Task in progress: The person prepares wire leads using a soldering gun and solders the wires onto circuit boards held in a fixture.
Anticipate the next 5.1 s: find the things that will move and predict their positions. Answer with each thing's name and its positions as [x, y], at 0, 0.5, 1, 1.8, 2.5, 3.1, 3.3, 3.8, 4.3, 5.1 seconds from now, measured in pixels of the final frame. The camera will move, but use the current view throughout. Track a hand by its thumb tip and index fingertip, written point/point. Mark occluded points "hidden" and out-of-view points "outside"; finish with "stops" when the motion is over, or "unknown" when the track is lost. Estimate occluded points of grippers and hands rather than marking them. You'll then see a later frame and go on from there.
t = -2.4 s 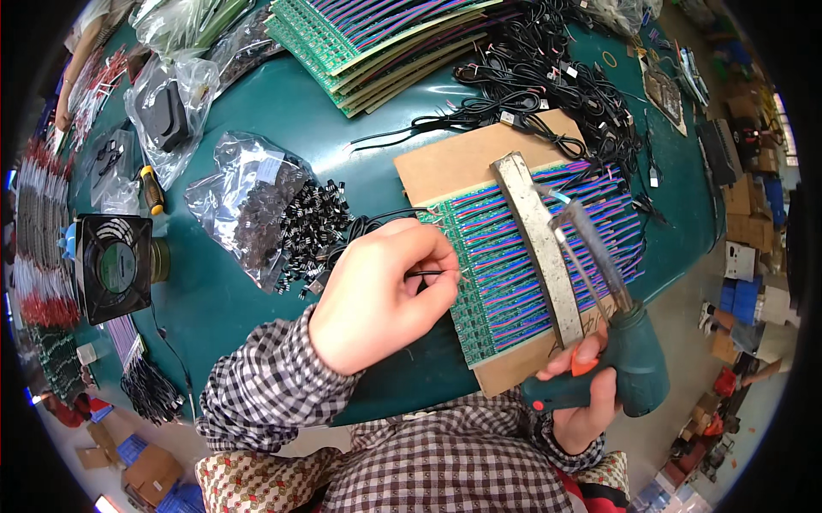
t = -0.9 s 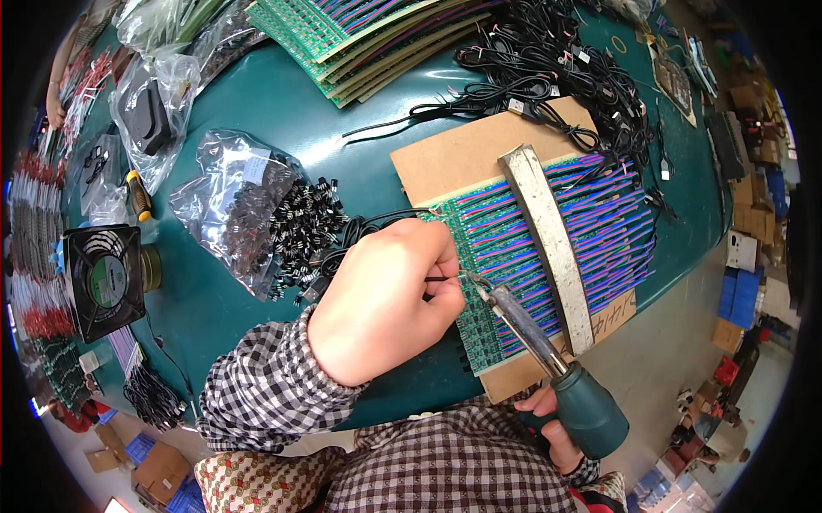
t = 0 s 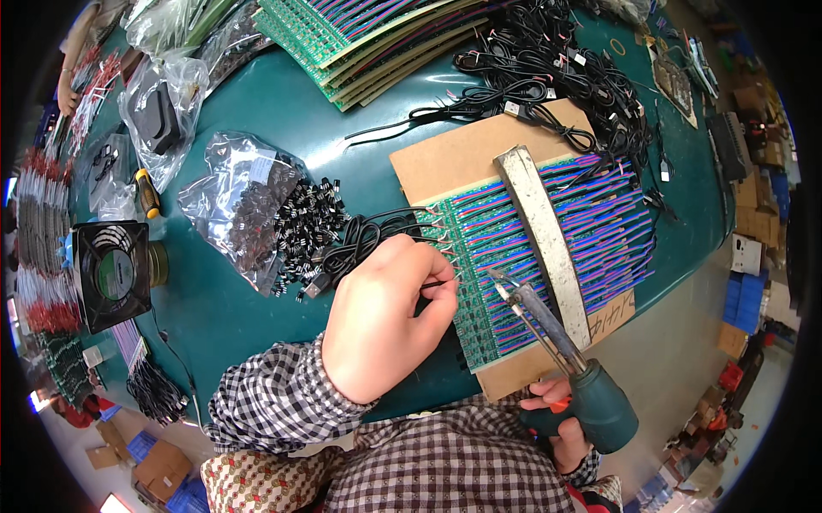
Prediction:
teal soldering gun: [596, 395] [585, 404] [583, 402] [589, 401] [601, 397] [583, 399] [584, 396] [588, 398] [647, 374] [680, 352]
left hand: [441, 288]/[439, 282] [447, 288]/[438, 283] [450, 285]/[442, 281] [452, 283]/[443, 281] [448, 284]/[436, 280] [449, 286]/[436, 279] [449, 286]/[436, 279] [449, 286]/[435, 280] [470, 313]/[472, 285] [536, 300]/[498, 249]
right hand: [568, 425]/[548, 384] [538, 432]/[547, 384] [530, 431]/[548, 375] [538, 432]/[544, 396] [577, 421]/[550, 390] [545, 424]/[536, 404] [546, 423]/[537, 404] [554, 424]/[539, 405] [636, 401]/[616, 347] [634, 372]/[652, 303]

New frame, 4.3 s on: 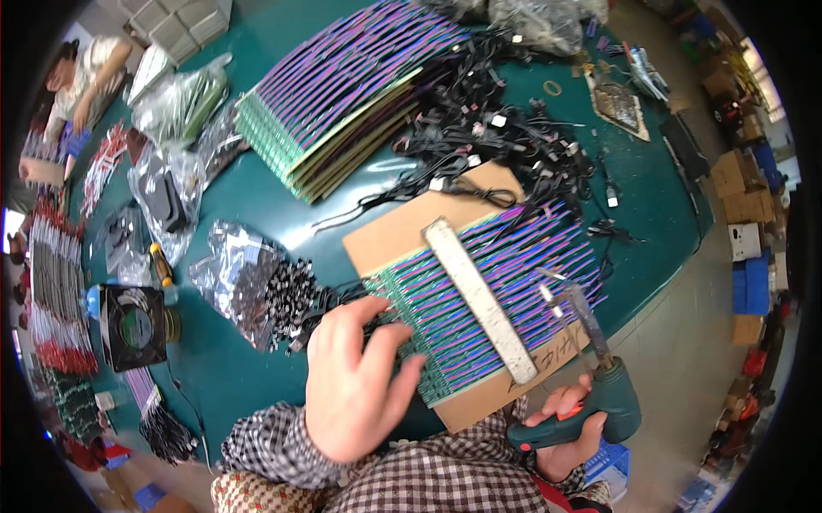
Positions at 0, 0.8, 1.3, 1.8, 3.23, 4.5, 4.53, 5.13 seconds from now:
teal soldering gun: [611, 391] [629, 366] [569, 348] [564, 349] [567, 416] [549, 436] stops
coiled black USB cable: hidden [414, 307] [382, 435] [405, 412] [383, 345] [391, 351] stops
left hand: [413, 356]/[406, 333] [443, 339]/[416, 303] [423, 418]/[416, 398] [443, 398]/[440, 388] [398, 340]/[393, 334] stops
right hand: [601, 418]/[577, 372] [575, 392]/[593, 326] [474, 386]/[505, 310] [476, 382]/[509, 307] [531, 447]/[520, 392] [498, 464]/[509, 426] stops

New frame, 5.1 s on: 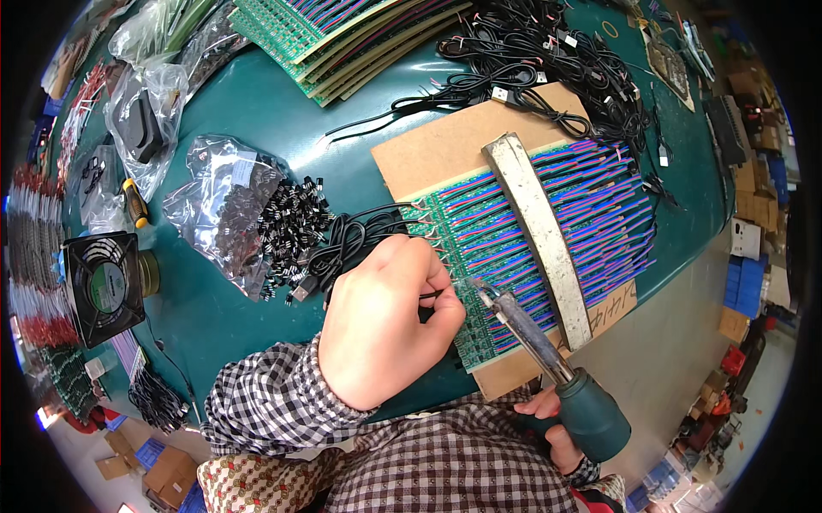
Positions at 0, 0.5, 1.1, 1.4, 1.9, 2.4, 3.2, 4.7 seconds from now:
teal soldering gun: [587, 407] [597, 403] [593, 406] [590, 409] [583, 411] [584, 411] [616, 396] [650, 360]
coiled black USB cable: [428, 304] [413, 310] [428, 312] [429, 312] [428, 312] [428, 313] [424, 313] [388, 329]
coiled black USB cable: [556, 114] [556, 114] [556, 114] [556, 114] [556, 114] [556, 114] [556, 114] [499, 387]
left hand: [441, 294]/[432, 289] [437, 299]/[429, 292] [445, 303]/[436, 296] [447, 302]/[439, 296] [448, 300]/[442, 296] [447, 303]/[439, 297] [439, 312]/[434, 305] [508, 407]/[518, 375]
right hand: [529, 437]/[540, 395] [565, 433]/[545, 402] [547, 435]/[547, 402] [538, 437]/[541, 405] [533, 442]/[547, 388] [529, 441]/[541, 393] [592, 425]/[564, 400] [537, 389]/[578, 317]

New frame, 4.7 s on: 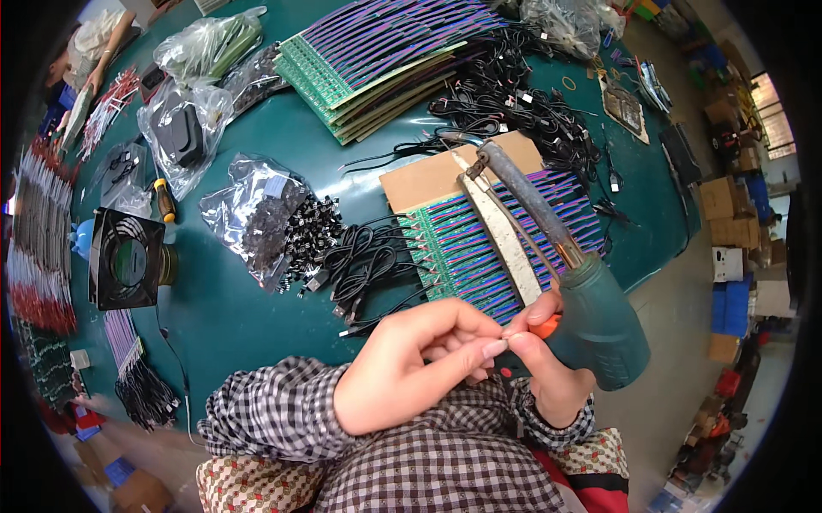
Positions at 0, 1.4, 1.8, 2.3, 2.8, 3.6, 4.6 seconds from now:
teal soldering gun: [600, 314] [598, 324] [592, 300] [593, 329] [587, 351] [579, 388] [560, 395]
coiled black USB cable: [478, 359] [440, 355] [446, 360] [443, 359] [383, 324] [420, 297] [423, 300]
left hand: [484, 357]/[490, 335] [486, 341]/[487, 326] [492, 355]/[496, 340] [488, 348]/[487, 337] [421, 321]/[424, 312] [431, 292]/[429, 286] [428, 296]/[426, 286]
right hand: [508, 350]/[532, 286] [517, 345]/[550, 283] [521, 334]/[542, 272] [508, 351]/[537, 293] [509, 381]/[530, 323] [549, 407]/[533, 383] [518, 417]/[521, 390]

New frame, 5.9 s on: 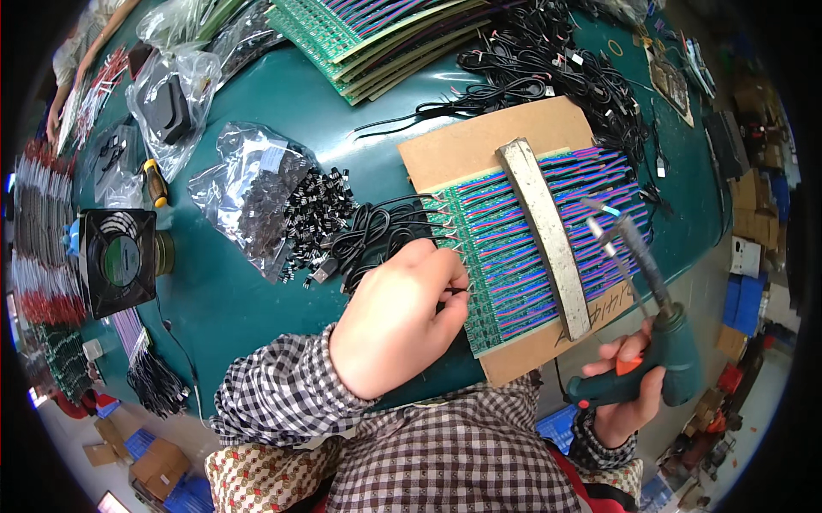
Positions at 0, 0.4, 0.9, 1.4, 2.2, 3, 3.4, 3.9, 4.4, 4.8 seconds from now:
teal soldering gun: [670, 349] [727, 291] [609, 401] [590, 410] [587, 411] [590, 413] [633, 367] [699, 353] [698, 349] [707, 313]
coiled black USB cable: hidden hidden hidden hidden hidden hidden hidden hidden [680, 225] [513, 170]
coiled black USB cable: hidden hidden hidden hidden hidden hidden hidden hidden [682, 256] [590, 220]
left hand: [458, 296]/[457, 286] [461, 293]/[457, 288] [454, 297]/[455, 287] [454, 298]/[456, 288] [454, 298]/[457, 288] [452, 301]/[454, 288] [454, 297]/[452, 286] [648, 224]/[655, 202] [654, 223]/[658, 213] [492, 207]/[486, 176]
right hand: [663, 366]/[645, 312] [732, 297]/[710, 249] [574, 421]/[564, 389] [545, 428]/[549, 401] [536, 434]/[550, 390] [541, 433]/[546, 404] [612, 392]/[583, 359] [700, 363]/[699, 327] [700, 356]/[696, 323] [709, 317]/[698, 265]

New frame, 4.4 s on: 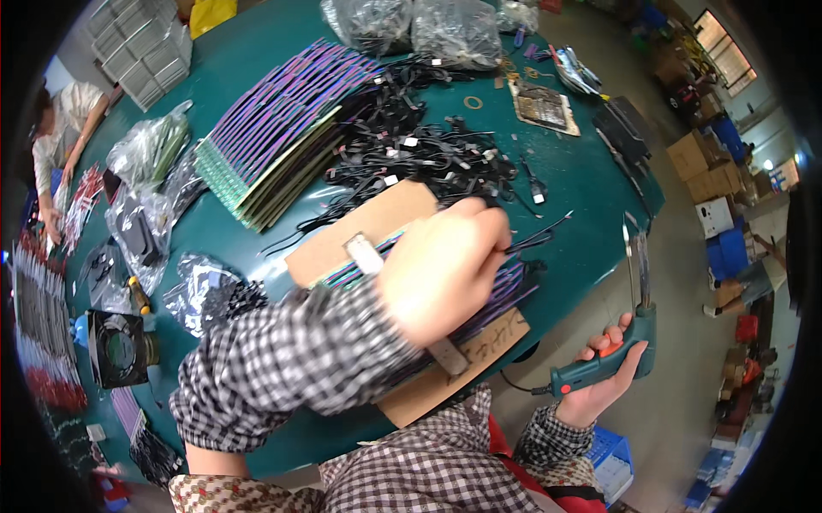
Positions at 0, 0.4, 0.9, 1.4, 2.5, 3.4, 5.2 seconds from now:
teal soldering gun: [638, 339] [590, 310] [590, 323] [590, 315] [530, 333] [496, 363] [521, 426]
coiled black USB cable: [524, 244] [356, 256] [368, 247] [346, 207] [394, 403] [382, 409] [339, 370]
coiled black USB cable: [527, 272] [409, 276] [411, 262] stops
left hand: [493, 254]/[494, 244] [346, 288]/[342, 265] [383, 275]/[397, 251] [368, 214]/[369, 204] [414, 426]/[419, 385] [398, 400]/[393, 392] [355, 360]/[347, 356]
right hand: [644, 345]/[626, 316] [591, 312]/[563, 270] [589, 326]/[561, 286] [592, 318]/[564, 283] [444, 360]/[482, 292] [429, 380]/[453, 344] [493, 449]/[488, 407]

